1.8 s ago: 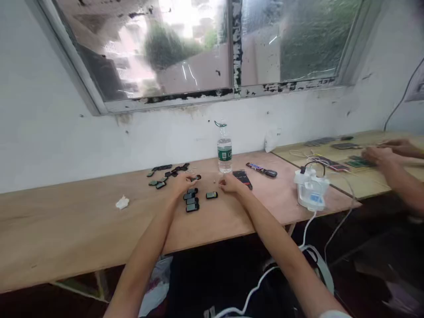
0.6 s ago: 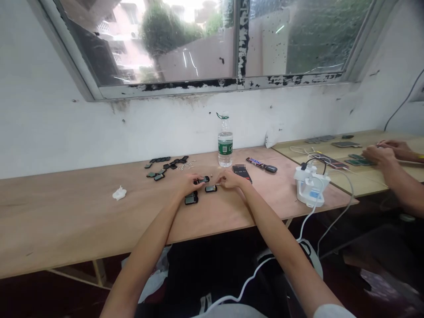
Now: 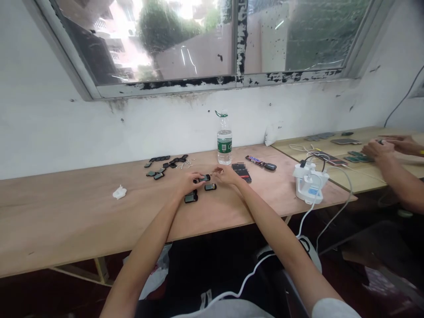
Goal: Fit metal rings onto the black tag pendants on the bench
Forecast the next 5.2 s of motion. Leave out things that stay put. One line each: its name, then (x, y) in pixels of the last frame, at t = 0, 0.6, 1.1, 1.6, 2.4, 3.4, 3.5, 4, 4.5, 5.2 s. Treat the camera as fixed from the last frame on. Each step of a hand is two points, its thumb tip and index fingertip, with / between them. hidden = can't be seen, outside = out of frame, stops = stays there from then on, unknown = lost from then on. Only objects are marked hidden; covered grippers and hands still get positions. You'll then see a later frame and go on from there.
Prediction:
black tag pendant: (205, 178) (206, 178) (204, 178) (210, 179) (211, 188) stops
black tag pendant: hidden hidden hidden hidden (192, 183) (202, 178) (202, 177) (200, 175) (202, 176) (207, 182)
left hand: (205, 181)/(204, 179) (206, 180)/(206, 178) (205, 179)/(205, 178) (209, 182)/(212, 181) (194, 179)/(195, 180) (202, 181)/(203, 178) (202, 181)/(204, 178) (202, 178)/(202, 176) (203, 179)/(203, 177) (193, 181)/(190, 183)
right hand: (214, 174)/(212, 174) (208, 172)/(209, 174) (210, 179)/(205, 177) (216, 181)/(210, 181) (214, 176)/(210, 178) (207, 172)/(206, 172) (206, 173)/(206, 173) (204, 175)/(205, 173) (205, 179)/(205, 176) (216, 177)/(212, 178)

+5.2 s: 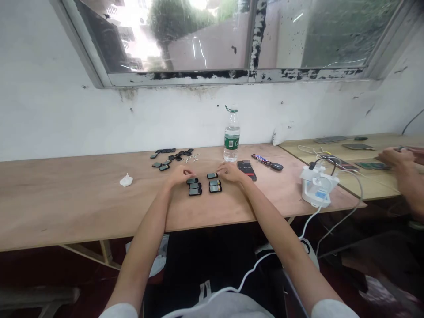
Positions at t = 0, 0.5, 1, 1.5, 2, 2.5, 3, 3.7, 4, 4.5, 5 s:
black tag pendant: (192, 180) (194, 176) (194, 174) (207, 173) (207, 172) (207, 174) (207, 171) (210, 173) stops
black tag pendant: (195, 185) (195, 185) (195, 185) (195, 185) (195, 185) (195, 185) (195, 185) (195, 185) (195, 185) (195, 180) (195, 177)
left hand: (197, 175)/(194, 177) (196, 177)/(194, 177) (198, 177)/(195, 175) (208, 177)/(208, 174) (209, 177)/(208, 174) (209, 176)/(208, 174) (209, 173)/(207, 172) (205, 175)/(207, 174) (202, 175)/(201, 175) (196, 183)/(197, 180) (198, 181)/(196, 178)
right hand: (220, 172)/(216, 173) (227, 173)/(224, 174) (225, 173)/(222, 170) (211, 170)/(213, 169) (211, 171)/(209, 169) (210, 174)/(209, 170) (210, 174)/(207, 170) (211, 173)/(206, 171) (214, 171)/(210, 172) (227, 173)/(225, 171) (222, 168)/(219, 164)

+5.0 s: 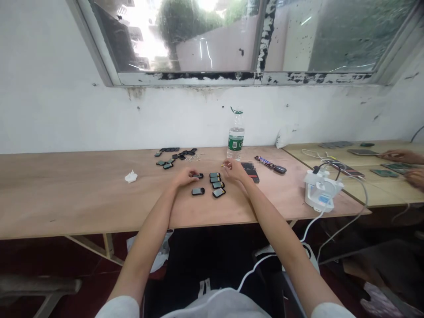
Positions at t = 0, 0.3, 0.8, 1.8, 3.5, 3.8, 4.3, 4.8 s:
black tag pendant: (198, 176) (199, 176) (207, 175) (201, 173) (206, 178) stops
black tag pendant: (198, 191) (198, 191) (198, 191) (198, 191) (194, 180) (196, 173) (207, 173) (209, 173)
left hand: (201, 180)/(199, 177) (202, 179)/(200, 177) (210, 177)/(212, 175) (205, 174)/(203, 175) (197, 187)/(194, 182) (199, 178)/(194, 175) (210, 176)/(208, 175) (210, 176)/(208, 175)
right hand: (225, 168)/(222, 164) (219, 165)/(221, 162) (212, 169)/(213, 169) (224, 165)/(220, 162) unknown

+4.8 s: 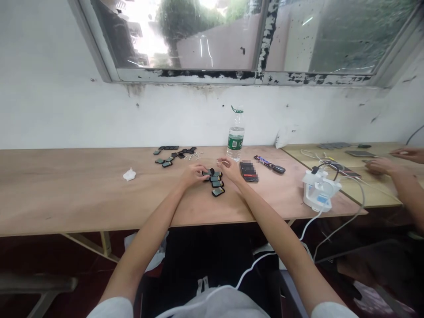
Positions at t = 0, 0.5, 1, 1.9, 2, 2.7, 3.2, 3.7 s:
clear water bottle with green label: (235, 140) (235, 140) (235, 140) (235, 140) (235, 140) (235, 140) (230, 143) (230, 152)
black tag pendant: (208, 172) (208, 172) (209, 173) (198, 173) stops
left hand: (209, 175)/(207, 174) (210, 176)/(207, 174) (211, 177)/(208, 175) (202, 171)/(197, 172) (201, 168)/(196, 171) (200, 172)/(196, 176) (200, 167)/(199, 169) (239, 109)/(241, 111)
right hand: (216, 163)/(216, 162) (215, 163)/(215, 164) (209, 169)/(212, 170) (225, 159)/(222, 160) (227, 158)/(224, 159) (229, 141)/(241, 132) (222, 143)/(233, 135) (221, 152)/(230, 142)

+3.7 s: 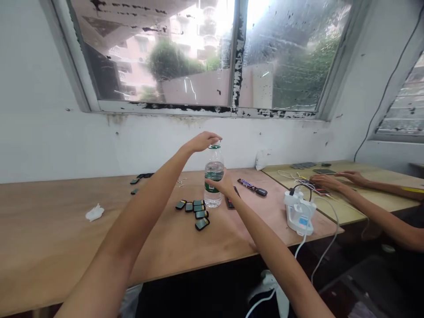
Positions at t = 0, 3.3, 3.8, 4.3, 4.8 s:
clear water bottle with green label: (214, 179) hidden hidden (250, 201) (231, 166)

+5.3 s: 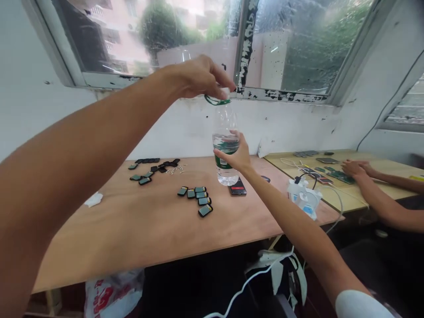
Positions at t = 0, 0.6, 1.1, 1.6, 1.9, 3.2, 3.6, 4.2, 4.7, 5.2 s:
clear water bottle with green label: (226, 145) (217, 149) (217, 143) (216, 142) (218, 141) (217, 144) (218, 149) stops
left hand: (225, 101)/(231, 92) (222, 123)/(221, 118) (223, 121)/(225, 119) (222, 119)/(223, 119) (227, 115)/(223, 114) unknown
right hand: (213, 151)/(228, 132) (210, 151)/(220, 141) (212, 146)/(218, 140) (214, 147)/(214, 146) (213, 145)/(216, 147) (219, 146)/(224, 148) (208, 180)/(202, 181) (205, 189)/(203, 189) (203, 191)/(202, 190) (217, 184)/(214, 182)

